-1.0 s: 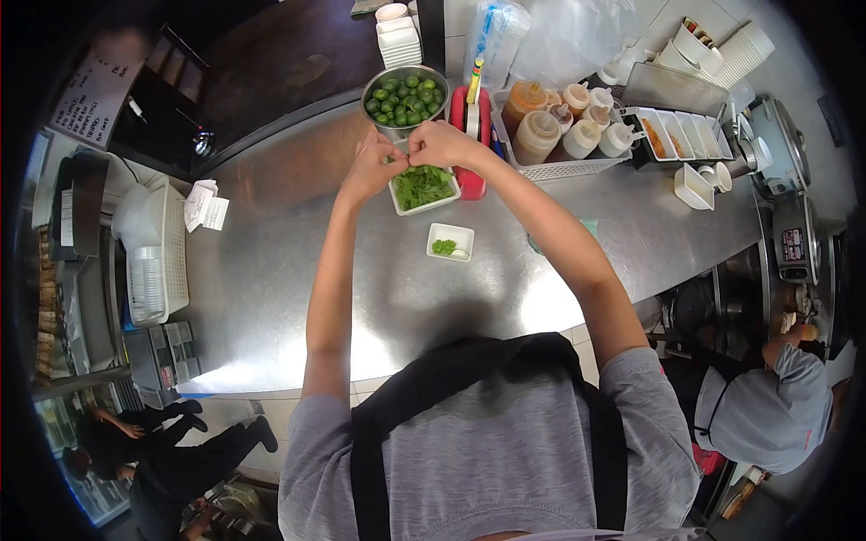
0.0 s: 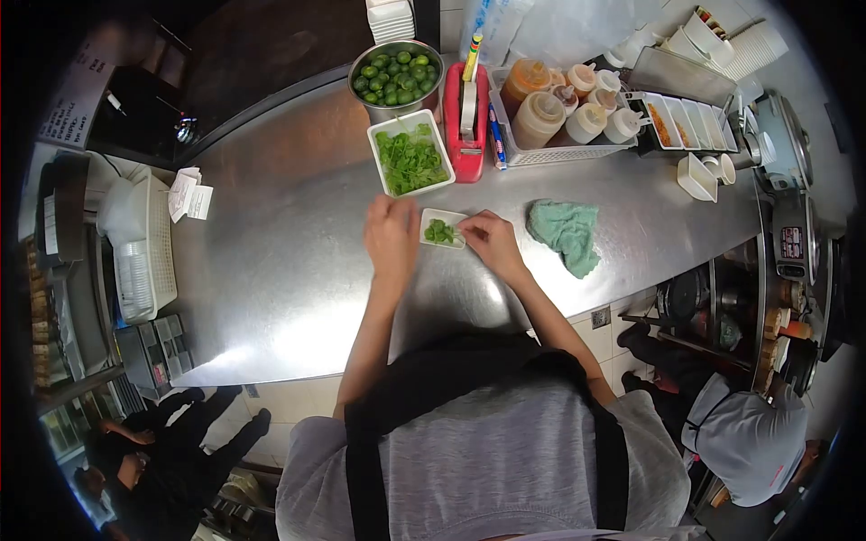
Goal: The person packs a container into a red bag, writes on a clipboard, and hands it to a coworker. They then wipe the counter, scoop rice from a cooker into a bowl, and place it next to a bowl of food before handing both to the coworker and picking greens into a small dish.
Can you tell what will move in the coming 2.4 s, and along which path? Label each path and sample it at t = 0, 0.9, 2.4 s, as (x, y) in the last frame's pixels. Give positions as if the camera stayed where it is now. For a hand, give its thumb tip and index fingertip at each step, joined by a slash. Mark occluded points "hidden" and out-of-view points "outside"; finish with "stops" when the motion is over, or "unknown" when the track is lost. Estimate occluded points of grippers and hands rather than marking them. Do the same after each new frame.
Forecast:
left hand: (411, 209)/(412, 205) (387, 150)/(391, 145) (355, 176)/(363, 168)
right hand: (470, 231)/(464, 217) (452, 183)/(446, 175) (424, 154)/(423, 152)

